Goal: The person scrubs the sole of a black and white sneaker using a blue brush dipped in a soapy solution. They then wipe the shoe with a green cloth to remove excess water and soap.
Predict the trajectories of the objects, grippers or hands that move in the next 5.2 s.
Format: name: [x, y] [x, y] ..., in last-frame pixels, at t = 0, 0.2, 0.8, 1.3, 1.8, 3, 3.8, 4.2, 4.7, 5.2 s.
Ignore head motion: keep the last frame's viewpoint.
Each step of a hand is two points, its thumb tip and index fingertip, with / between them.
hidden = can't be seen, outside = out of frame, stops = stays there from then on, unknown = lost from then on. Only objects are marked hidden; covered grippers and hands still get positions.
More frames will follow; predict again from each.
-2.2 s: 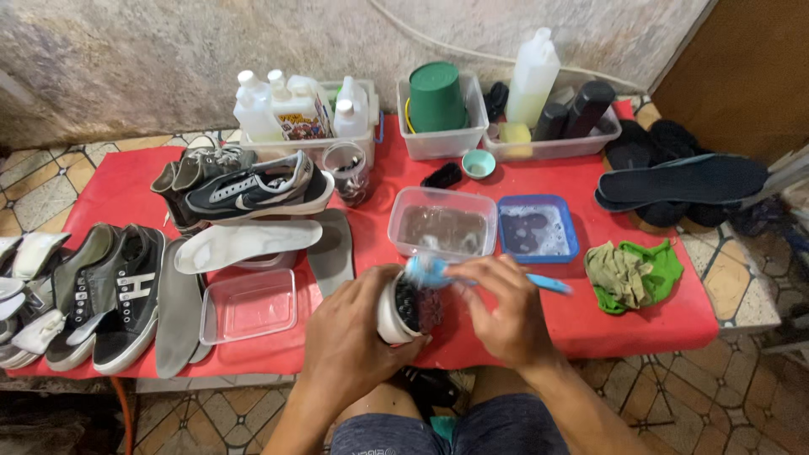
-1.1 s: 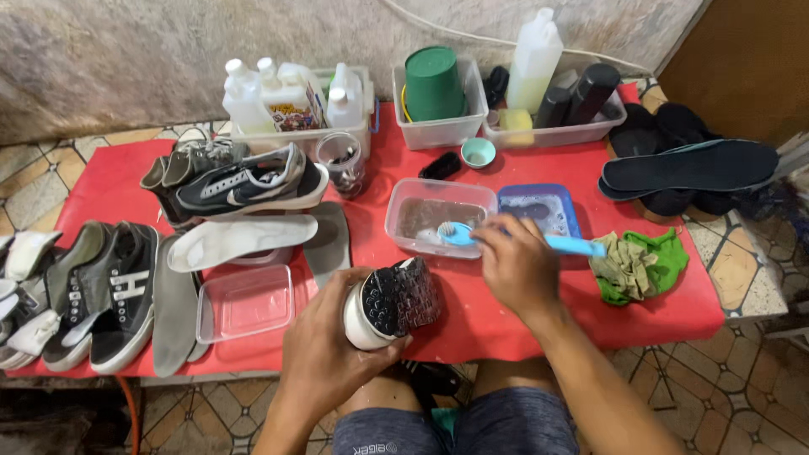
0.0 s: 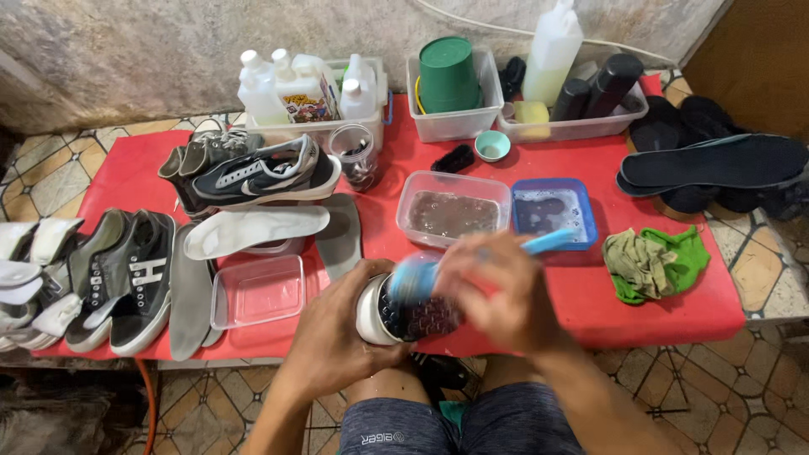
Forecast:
black and white sneaker: [402, 312] [394, 307] [397, 310] [398, 311] [401, 313] [370, 286] [378, 287] [395, 281] [397, 297] [404, 299]
blue scrub brush: [478, 263] [463, 292] [461, 296] [468, 301] [524, 210] [502, 221] [469, 278] [457, 303] [478, 274] [484, 268]
left hand: [404, 351]/[396, 277] [406, 362]/[403, 285] [409, 361]/[407, 288] [399, 357]/[407, 292] [400, 370]/[370, 274] [372, 333]/[337, 273] [395, 331]/[356, 263] [389, 344]/[368, 266] [411, 353]/[373, 284] [413, 349]/[384, 279]
right hand: [435, 279]/[442, 280] [422, 335]/[426, 327] [417, 345]/[423, 340] [425, 353]/[430, 344] [479, 224]/[478, 216] [459, 235]/[472, 239] [444, 283]/[441, 279] [425, 325]/[426, 320] [447, 272]/[448, 270] [450, 266]/[448, 261]

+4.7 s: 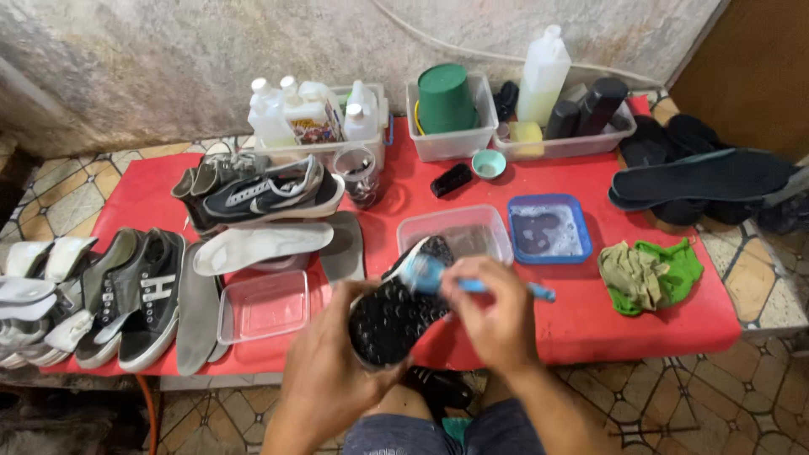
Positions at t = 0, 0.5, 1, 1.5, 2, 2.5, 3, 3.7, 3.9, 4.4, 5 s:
black and white sneaker: [398, 307] [404, 309] [397, 297] [391, 294] [400, 248] [357, 291] [355, 281] [357, 280] [361, 281] [366, 288] [372, 269]
blue scrub brush: [475, 284] [481, 278] [455, 296] [490, 257] [488, 251] [463, 275] [507, 230] [462, 283] [484, 270] stops
left hand: [412, 361]/[375, 294] [414, 357]/[386, 289] [419, 370]/[352, 272] [394, 355]/[353, 265] [402, 343]/[359, 265] [388, 333]/[385, 252] [346, 318]/[362, 263] [373, 297]/[383, 259] [377, 301]/[383, 266] [384, 303]/[387, 275] [386, 305]/[389, 259]
right hand: [445, 283]/[447, 280] [448, 277]/[446, 272] [422, 309]/[423, 305] [460, 280]/[457, 251] [440, 300]/[465, 244] [444, 297]/[433, 283] [482, 248]/[466, 237] [445, 292]/[433, 283] [475, 273]/[463, 274] [489, 272]/[462, 270] [462, 272]/[452, 260]

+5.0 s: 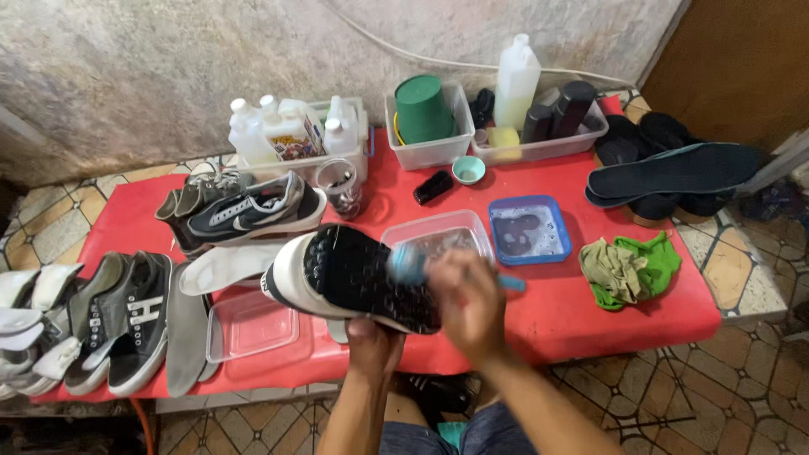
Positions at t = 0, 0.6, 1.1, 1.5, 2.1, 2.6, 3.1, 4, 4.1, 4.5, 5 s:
black and white sneaker: [354, 279] [360, 283] [353, 283] [339, 275] [329, 282] [321, 277] [321, 271] [373, 278] [369, 279] [370, 281] [357, 278]
blue scrub brush: [453, 273] [472, 266] [493, 245] [494, 242] [439, 272] [485, 272] [500, 253] [460, 237] [452, 254] [438, 252] [427, 272]
left hand: [368, 314]/[372, 269] [357, 339]/[383, 271] [333, 314]/[364, 264] [327, 312]/[350, 258] [339, 309]/[341, 254] [309, 303]/[324, 251] [290, 297]/[322, 243] [349, 285]/[377, 253] [349, 284]/[379, 251] [353, 288]/[377, 259] [351, 289]/[392, 261]
right hand: [438, 277]/[426, 267] [455, 262]/[446, 251] [473, 250]/[454, 247] [469, 238]/[459, 228] [420, 276]/[411, 263] [459, 269]/[446, 259] [471, 255]/[462, 245] [431, 235]/[430, 226] [430, 255]/[424, 248] [424, 251]/[407, 241] [406, 279]/[396, 271]

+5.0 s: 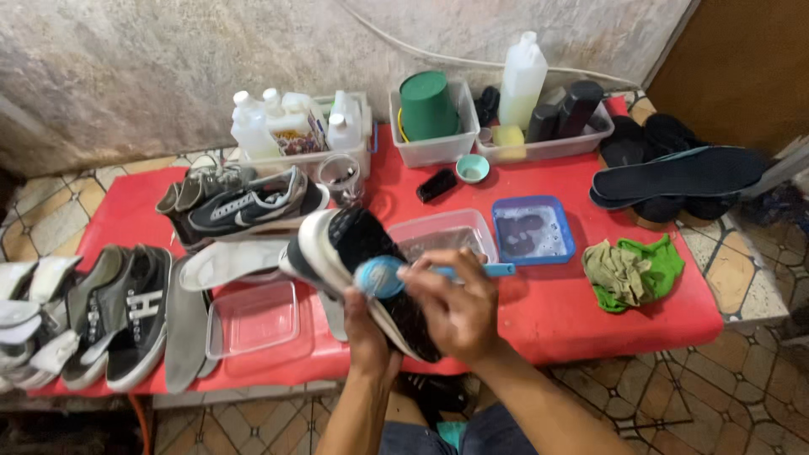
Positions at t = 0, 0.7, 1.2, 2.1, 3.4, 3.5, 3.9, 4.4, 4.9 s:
black and white sneaker: [360, 278] [345, 268] [351, 272] [359, 274] [369, 287] [367, 284] [375, 282] [377, 294] [386, 305]
blue scrub brush: [432, 273] [488, 240] [462, 268] [446, 281] [461, 228] [473, 227] [486, 240] [449, 282] [474, 259]
left hand: [354, 289]/[395, 261] [336, 290]/[344, 260] [348, 284]/[357, 254] [373, 307]/[367, 295] [377, 317]/[370, 275] [367, 310]/[371, 280] [361, 299]/[374, 268] [348, 279]/[367, 260] [363, 288]/[384, 272]
right hand: [411, 280]/[400, 271] [455, 238]/[450, 230] [422, 289]/[440, 268] [409, 336]/[429, 285] [409, 228]/[441, 225] [420, 227]/[448, 218] [451, 254]/[446, 240] [423, 315]/[424, 295] [435, 268]/[442, 257]

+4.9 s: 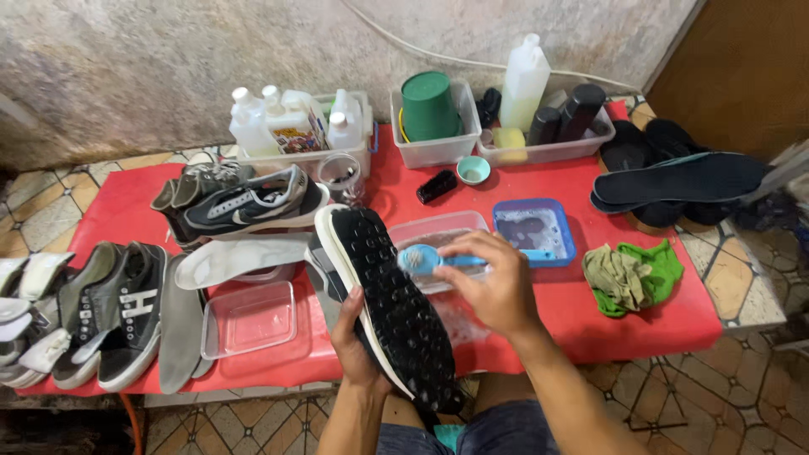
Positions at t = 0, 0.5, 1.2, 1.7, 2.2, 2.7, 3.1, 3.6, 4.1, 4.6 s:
black and white sneaker: [383, 306] [382, 304] [381, 308] [389, 304] [389, 292] [380, 278] [380, 284] [361, 266] [339, 276] [336, 283]
blue scrub brush: [473, 259] [457, 261] [452, 250] [493, 246] [493, 237] [445, 286] [447, 269] [436, 299] [481, 274] [448, 310]
left hand: [360, 289]/[382, 272] [365, 294]/[392, 281] [371, 304]/[397, 290] [368, 304]/[395, 291] [347, 279]/[382, 270] [349, 279]/[400, 265] [358, 285]/[391, 272] [360, 298]/[386, 276] [339, 328]/[360, 295] [334, 332]/[368, 264]
right hand: [433, 269]/[441, 257] [421, 269]/[428, 254] [423, 260]/[428, 244] [449, 256]/[451, 243] [462, 236]/[463, 225] [407, 311]/[407, 297] [415, 277]/[420, 268] [403, 320]/[406, 309] [454, 275]/[457, 263] [425, 328]/[418, 329]

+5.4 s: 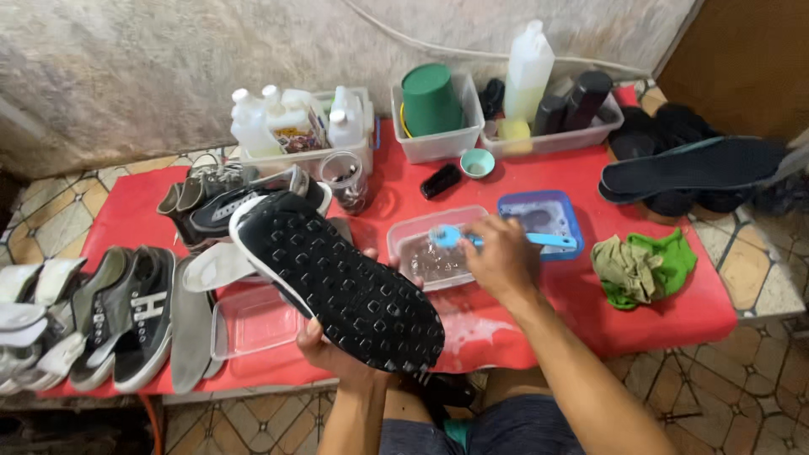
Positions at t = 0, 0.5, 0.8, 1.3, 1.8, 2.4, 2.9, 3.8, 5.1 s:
black and white sneaker: [336, 281] [337, 279] [342, 284] [354, 295] [349, 291] [340, 277] [343, 274] [328, 259] [427, 324]
blue scrub brush: [502, 239] [507, 272] [490, 274] [484, 271] [466, 325] [505, 264] [497, 251] [445, 292] [478, 268]
left hand: [319, 334]/[351, 267] [319, 327]/[336, 267] [320, 324]/[357, 253] [319, 364]/[359, 291] [315, 410]/[365, 330] [319, 310]/[345, 273] [305, 298]/[358, 250] [342, 301]/[359, 261] [404, 313]/[393, 292]
right hand: [466, 242]/[463, 233] [464, 275]/[471, 264] [445, 281]/[451, 271] [453, 280]/[457, 244] [427, 332]/[412, 297] [464, 281]/[478, 249] [467, 258]/[456, 242] [432, 301]/[413, 296] [456, 281]/[419, 279]

